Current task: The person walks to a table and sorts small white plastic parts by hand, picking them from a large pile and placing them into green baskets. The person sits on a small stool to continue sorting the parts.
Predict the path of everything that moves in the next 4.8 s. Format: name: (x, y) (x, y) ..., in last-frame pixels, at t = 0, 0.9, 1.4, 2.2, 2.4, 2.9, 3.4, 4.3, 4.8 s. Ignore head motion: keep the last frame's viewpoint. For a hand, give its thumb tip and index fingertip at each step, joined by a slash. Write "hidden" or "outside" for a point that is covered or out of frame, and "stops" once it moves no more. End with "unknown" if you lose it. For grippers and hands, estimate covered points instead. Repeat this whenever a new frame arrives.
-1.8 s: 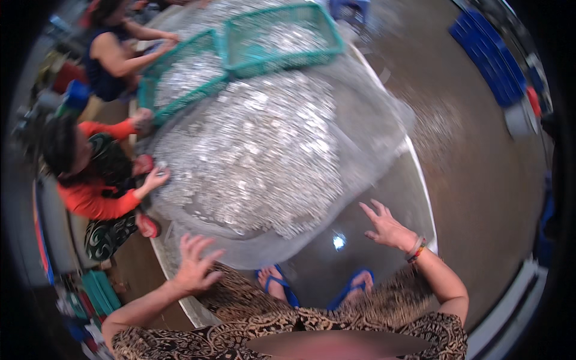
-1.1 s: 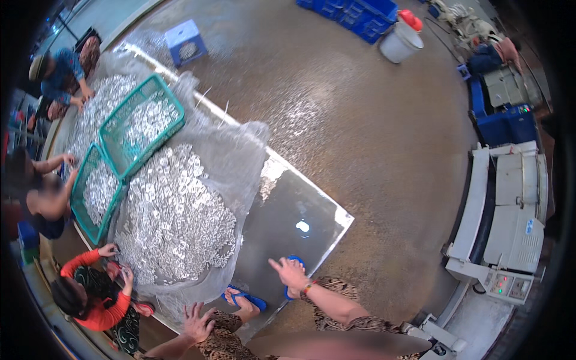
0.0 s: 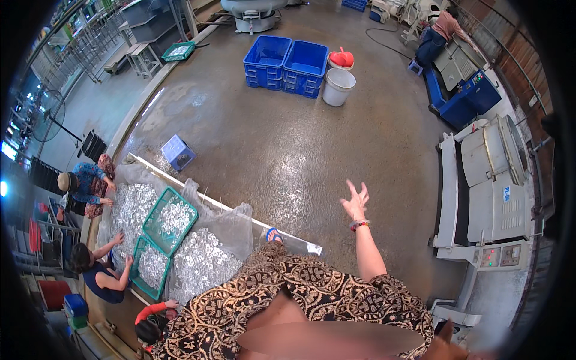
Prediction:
small blue plastic stool: (178, 152) (178, 152) (178, 152) (178, 152) (178, 152) (178, 152) (264, 123) (324, 265) (305, 269)
left hand: (196, 300)/(184, 298) (219, 174)/(216, 171) (216, 172)/(215, 172) (182, 130)/(183, 133) (198, 157)/(199, 161) (332, 328)/(332, 325) (332, 329)/(336, 325) outside (212, 291)/(213, 285)
right hand: (342, 205)/(348, 189) (269, 95)/(269, 95) (220, 124)/(220, 123) (191, 128)/(191, 131) (229, 137)/(229, 139) (279, 116)/(285, 126) (266, 113)/(280, 102) (321, 287)/(308, 267) (288, 287)/(280, 277)

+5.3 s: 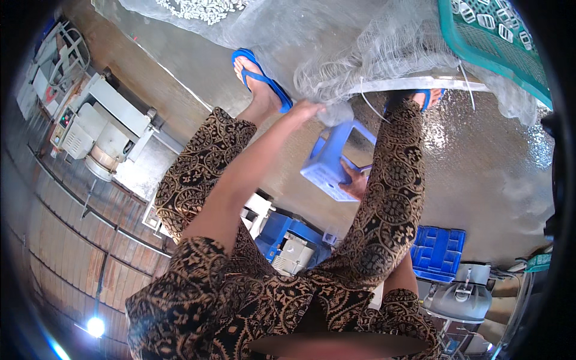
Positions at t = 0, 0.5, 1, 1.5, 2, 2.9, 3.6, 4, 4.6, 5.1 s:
small blue plastic stool: (337, 162) (331, 131) (313, 122) stops
white mesh net sheet: (315, 40) (300, 30) outside (264, 11) (283, 25) (261, 26) (237, 7) stops
left hand: (327, 106)/(321, 107) (207, 108)/(211, 95) (173, 97)/(188, 95) (230, 170)/(243, 150) (238, 112)/(240, 104) (329, 108)/(337, 95) outside (229, 16)/(232, 10) (224, 48)/(234, 40) (245, 33)/(246, 28)
right hand: (345, 185)/(346, 158) (347, 149)/(359, 136) (485, 235)/(496, 192) (451, 254)/(465, 229) (400, 265)/(406, 262) (346, 267)/(351, 267) (307, 7)/outside (281, 15)/outside (298, 24)/(308, 20) (305, 47)/(310, 25)

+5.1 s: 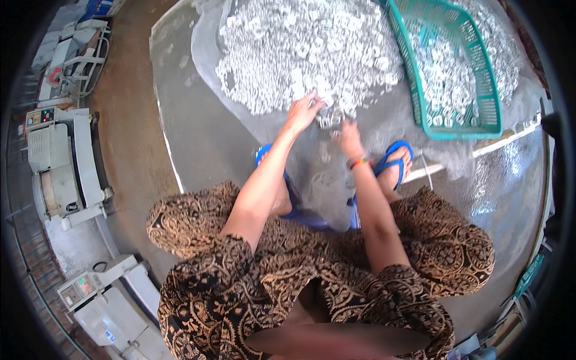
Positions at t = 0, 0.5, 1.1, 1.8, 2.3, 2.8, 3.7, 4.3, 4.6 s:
handful of silvery white buckles: (338, 134) (362, 129) (359, 121) (356, 111) (357, 107) (350, 121) (462, 80) hidden hidden
handful of silvery white buckles: hidden hidden (314, 105) (317, 104) (305, 101) (314, 106) (330, 100) (317, 100) (315, 106)
handful of silvery white buckles: hidden hidden hidden hidden hidden hidden hidden (345, 108) (358, 110)
left hand: (322, 102)/(317, 103) (324, 131)/(324, 115) (320, 115)/(315, 108) (323, 119)/(319, 112) (305, 107)/(316, 86) (313, 119)/(311, 108) (334, 105)/(333, 97) (320, 104)/(319, 97) (323, 112)/(319, 107)
right hand: (337, 135)/(344, 119) (363, 116)/(363, 112) (336, 110)/(345, 100) (348, 113)/(355, 105) (354, 96)/(351, 96) (344, 124)/(354, 118) (470, 90)/(441, 63) (341, 115)/(347, 98) (363, 102)/(360, 102)

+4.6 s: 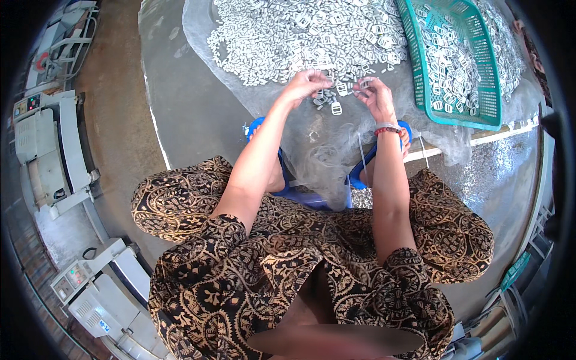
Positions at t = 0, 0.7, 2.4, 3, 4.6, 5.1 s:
handful of silvery white buckles: (318, 79) (311, 84) (321, 67) hidden hidden hidden
handful of silvery white buckles: (364, 86) (356, 102) (370, 98) hidden hidden hidden
left hand: (327, 86)/(321, 81) (312, 89)/(316, 79) (329, 74)/(326, 70) (305, 70)/(313, 62) unknown
right hand: (369, 79)/(366, 79) (353, 97)/(353, 94) (380, 81)/(366, 73) (485, 100)/(485, 87) (229, 18)/(227, 5) (226, 10)/(225, 0)

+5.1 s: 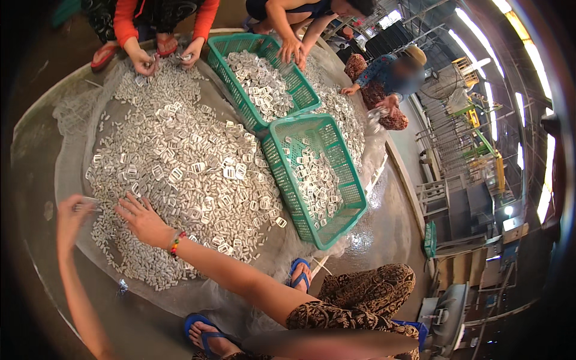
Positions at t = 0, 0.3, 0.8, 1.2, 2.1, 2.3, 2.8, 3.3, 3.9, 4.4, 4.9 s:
small cluster of silvery buckles: (87, 203) (202, 267) (327, 277) (337, 284) (295, 274) (305, 268) (309, 276) (313, 290) (313, 288) (312, 282) (317, 278)
left hand: (86, 208)/(86, 208) (205, 276)/(195, 268) (339, 284)/(329, 282) (339, 292)/(330, 290) (289, 282)/(279, 271) (284, 282)/(276, 264) (310, 279)/(305, 270) (314, 289)/(316, 282) (314, 289)/(314, 282) (312, 285)/(311, 281) (268, 283)/(262, 280)
right hand: (128, 225)/(120, 206) (223, 263)/(204, 248) (325, 273)/(320, 266) (344, 283)/(334, 283) (303, 273)/(299, 266) (313, 268)/(313, 265) (317, 274)/(307, 274) (315, 285)/(312, 290) (316, 284)/(308, 284) (311, 275)/(305, 277) (324, 265)/(320, 266)

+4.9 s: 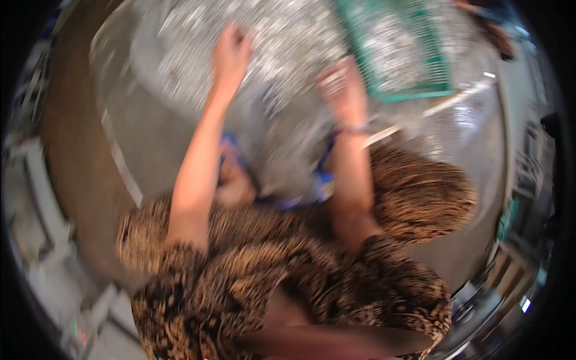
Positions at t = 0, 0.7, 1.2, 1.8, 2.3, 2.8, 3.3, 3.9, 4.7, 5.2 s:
handful of silvery white buckles: hidden hidden (251, 70) (253, 59) (283, 66) (269, 62) (284, 89) (266, 72) hidden hidden
handful of silvery white buckles: hidden hidden hidden (305, 77) (323, 79) (331, 74) (304, 98) (317, 82) (401, 46) hidden
left hand: (253, 37)/(247, 33) (274, 73)/(276, 60) (254, 60)/(253, 56) (253, 45)/(263, 48) (290, 78)/(286, 66) (262, 42)/(275, 51) (294, 95)/(291, 91) (268, 63)/(268, 62) (253, 73)/(256, 62) (252, 43)/(256, 48)
right hand: (343, 64)/(338, 65) (334, 48)/(349, 42) (309, 72)/(313, 67) (298, 80)/(307, 74) (320, 65)/(312, 67) (334, 67)/(328, 64) (305, 103)/(306, 95) (323, 70)/(304, 61) (418, 52)/(407, 48) (259, 39)/(259, 34)

